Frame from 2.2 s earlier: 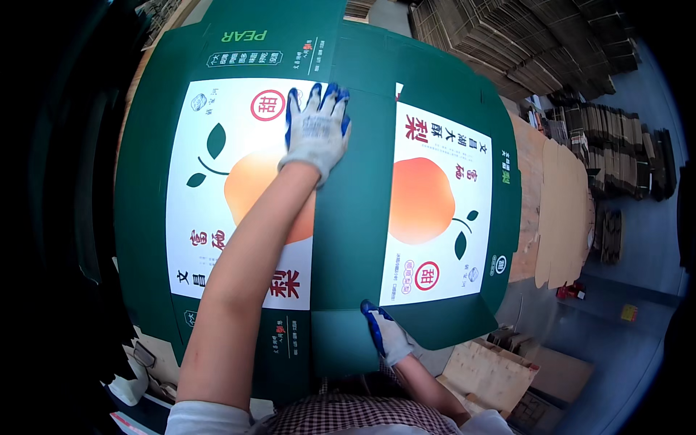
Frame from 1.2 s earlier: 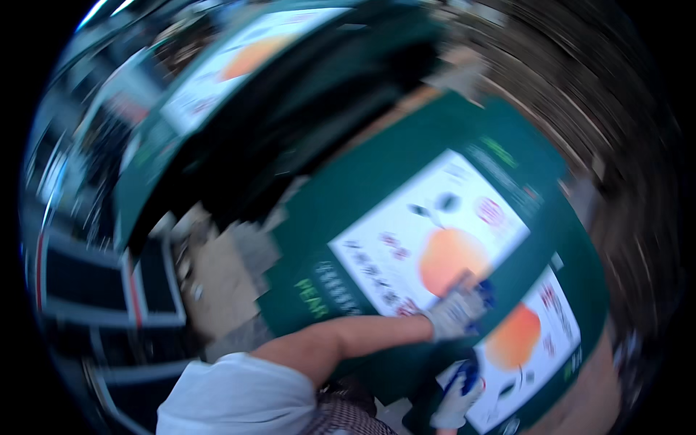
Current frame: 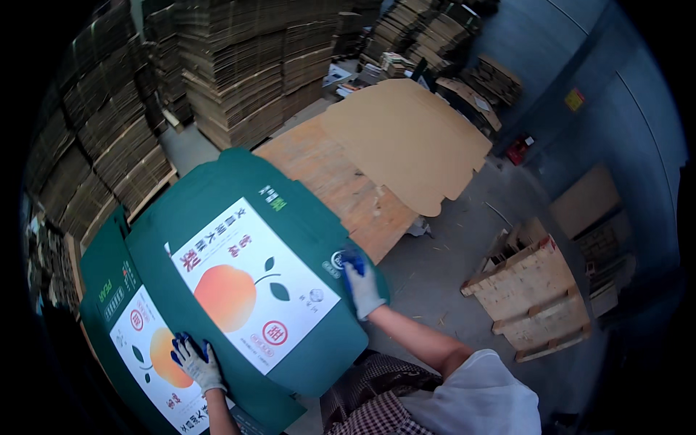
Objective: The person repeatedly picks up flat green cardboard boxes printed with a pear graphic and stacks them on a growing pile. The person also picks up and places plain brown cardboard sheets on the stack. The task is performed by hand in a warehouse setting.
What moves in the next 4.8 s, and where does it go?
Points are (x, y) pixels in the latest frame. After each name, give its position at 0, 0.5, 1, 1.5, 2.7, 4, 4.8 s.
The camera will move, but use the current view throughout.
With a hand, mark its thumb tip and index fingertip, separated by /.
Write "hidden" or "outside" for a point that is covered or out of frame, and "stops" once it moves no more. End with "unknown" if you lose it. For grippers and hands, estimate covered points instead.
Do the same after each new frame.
stack of brown die-cut cardboard sheets: (408, 141) (408, 141) (401, 147) (410, 143) (377, 164) hidden hidden
die-cut pear box panel with brown back: hidden hidden hidden hidden hidden (380, 174) (392, 131)
left hand: (206, 348)/(181, 338) (324, 310)/(304, 290) (414, 255)/(411, 256) (410, 226)/(409, 223) (399, 242)/(393, 235) (420, 268)/(420, 262) unknown
right hand: (341, 264)/(346, 251) (455, 196)/(446, 203) (462, 174)/(455, 180) (455, 171)/(444, 174) (441, 174)/(431, 175) (461, 191)/(450, 197) (272, 331)/(257, 316)

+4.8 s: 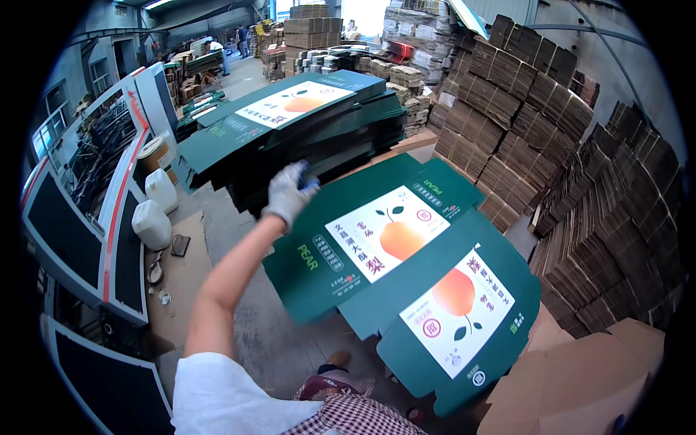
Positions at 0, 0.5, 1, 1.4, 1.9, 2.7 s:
green pear-printed box panel with PEAR lettering: (291, 103) (297, 106) (347, 143) (410, 240) (418, 245) (418, 245)
die-cut pear box panel with brown back: (582, 386) (590, 353) (601, 333) (530, 314) (491, 336) (479, 341)
left hand: (316, 187)/(302, 166) (288, 140)/(285, 128) (370, 191)/(367, 185) (389, 297)/(388, 290) (415, 345)/(420, 342) (375, 392)/(401, 382)
right hand: (437, 336)/(439, 325) (457, 312)/(467, 307) (609, 374)/(616, 371) (507, 405)/(535, 376) (420, 419)/(444, 396) (442, 408)/(440, 395)

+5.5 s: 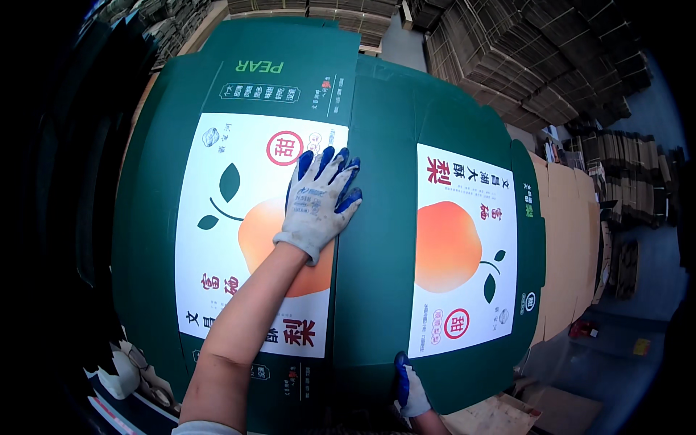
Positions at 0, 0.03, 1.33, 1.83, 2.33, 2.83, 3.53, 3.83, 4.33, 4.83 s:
green pear-printed box panel with PEAR lettering: (261, 231) (261, 231) (258, 242) (259, 242) (258, 227) (255, 227) (241, 269) (241, 269) (241, 269) hidden
green pear-printed box panel with PEAR lettering: hidden hidden hidden hidden hidden hidden hidden hidden (88, 284) (222, 216)
left hand: (356, 199)/(351, 165) (356, 199)/(351, 165) (362, 186)/(355, 156) (360, 184)/(357, 153) (366, 182)/(358, 151) (366, 279)/(353, 237) (87, 319)/(49, 297) unknown
right hand: (400, 357)/(390, 358) (400, 357)/(390, 358) (395, 368)/(386, 369) (394, 363)/(389, 358) (386, 362)/(387, 357) (379, 350)/(375, 346) (355, 362)/(347, 352) (356, 357)/(346, 345) (301, 336)/(284, 318) (488, 297)/(486, 288)

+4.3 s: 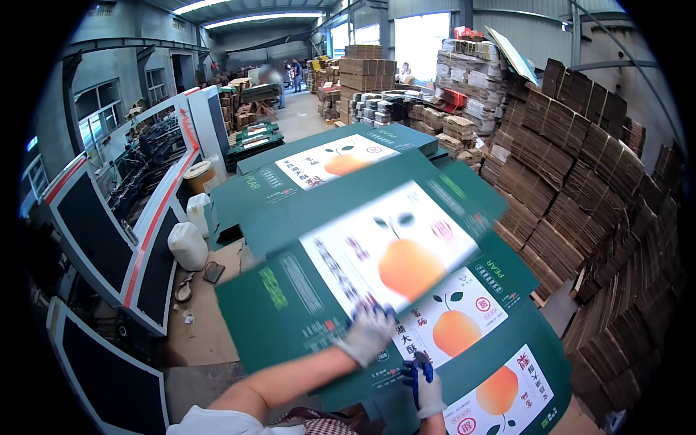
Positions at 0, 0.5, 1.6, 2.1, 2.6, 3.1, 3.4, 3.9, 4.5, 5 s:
green pear-printed box panel with PEAR lettering: (386, 250) (433, 307) (438, 305) (442, 312) (447, 316) (445, 321) (445, 321) (439, 316) (443, 317) (446, 317)
die-cut pear box panel with brown back: hidden hidden outside hidden (487, 376) (501, 387) (506, 393) (502, 394) (494, 404) (489, 410)
left hand: (385, 327)/(388, 312) (416, 356)/(422, 345) (407, 357)/(416, 337) (445, 374)/(445, 352) (435, 359)/(447, 351) (420, 413)/(434, 401) (417, 433)/(444, 414) (425, 388)/(446, 369) (452, 370)/(465, 343) (424, 367)/(437, 349)
right hand: (415, 369)/(415, 359) outside outside outside outside outside outside outside outside outside

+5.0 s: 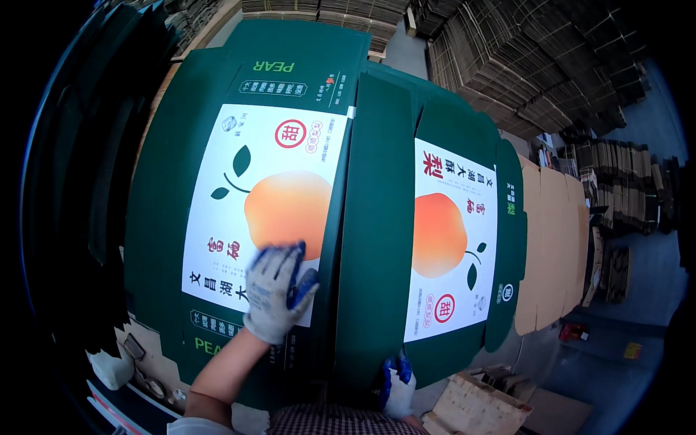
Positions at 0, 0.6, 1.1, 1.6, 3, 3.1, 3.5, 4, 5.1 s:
green pear-printed box panel with PEAR lettering: (264, 209) (262, 211) (263, 206) (263, 204) (260, 212) (260, 213) (258, 229) (257, 230) (253, 206)
die-cut pear box panel with brown back: (438, 236) (436, 234) (437, 235) (436, 235) (431, 232) (431, 230) (432, 231) (435, 228) (424, 232)
left hand: (314, 287)/(303, 249) (313, 270)/(292, 230) (347, 199)/(344, 160) (343, 197)/(343, 162) (349, 186)/(349, 160) (350, 186)/(349, 160) (354, 182)/(352, 156) (354, 181)/(353, 154) (354, 192)/(350, 163)
right hand: (387, 361)/(390, 348) (383, 363)/(390, 348) (382, 366)/(392, 349) (380, 366)/(391, 350) (378, 368)/(390, 350) (378, 368)/(390, 349) (386, 367)/(399, 348) (388, 365)/(400, 350) (327, 310)/(340, 279)

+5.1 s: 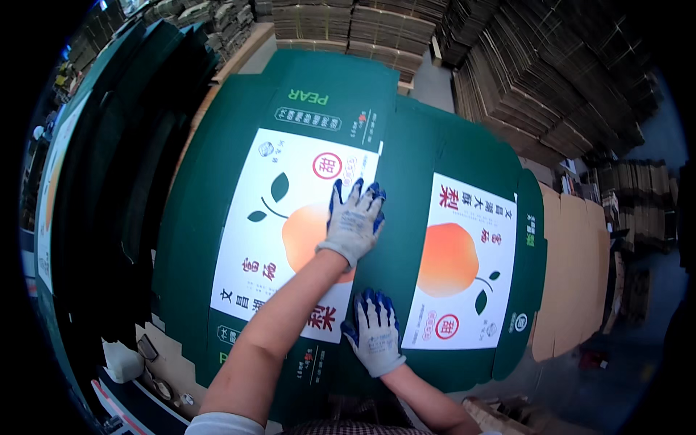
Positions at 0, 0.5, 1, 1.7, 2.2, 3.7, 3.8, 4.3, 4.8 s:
green pear-printed box panel with PEAR lettering: (47, 201) (47, 201) (47, 201) (47, 201) (47, 201) (45, 228) (53, 251) (279, 233) (276, 226)
left hand: (381, 222)/(379, 196) (383, 226)/(378, 201) (362, 304)/(358, 282) (361, 289)/(354, 263) (175, 265)/(142, 239) (74, 274)/(69, 271) (99, 299)/(90, 292) (292, 301)/(283, 296) (280, 284)/(268, 272)
right hand: (350, 328)/(364, 300) (355, 316)/(365, 287) (346, 274)/(355, 243) (414, 237)/(426, 205) (376, 255)/(388, 226) (364, 256)/(378, 226) (359, 256)/(375, 224) (437, 299)/(460, 279) (512, 336)/(508, 340)

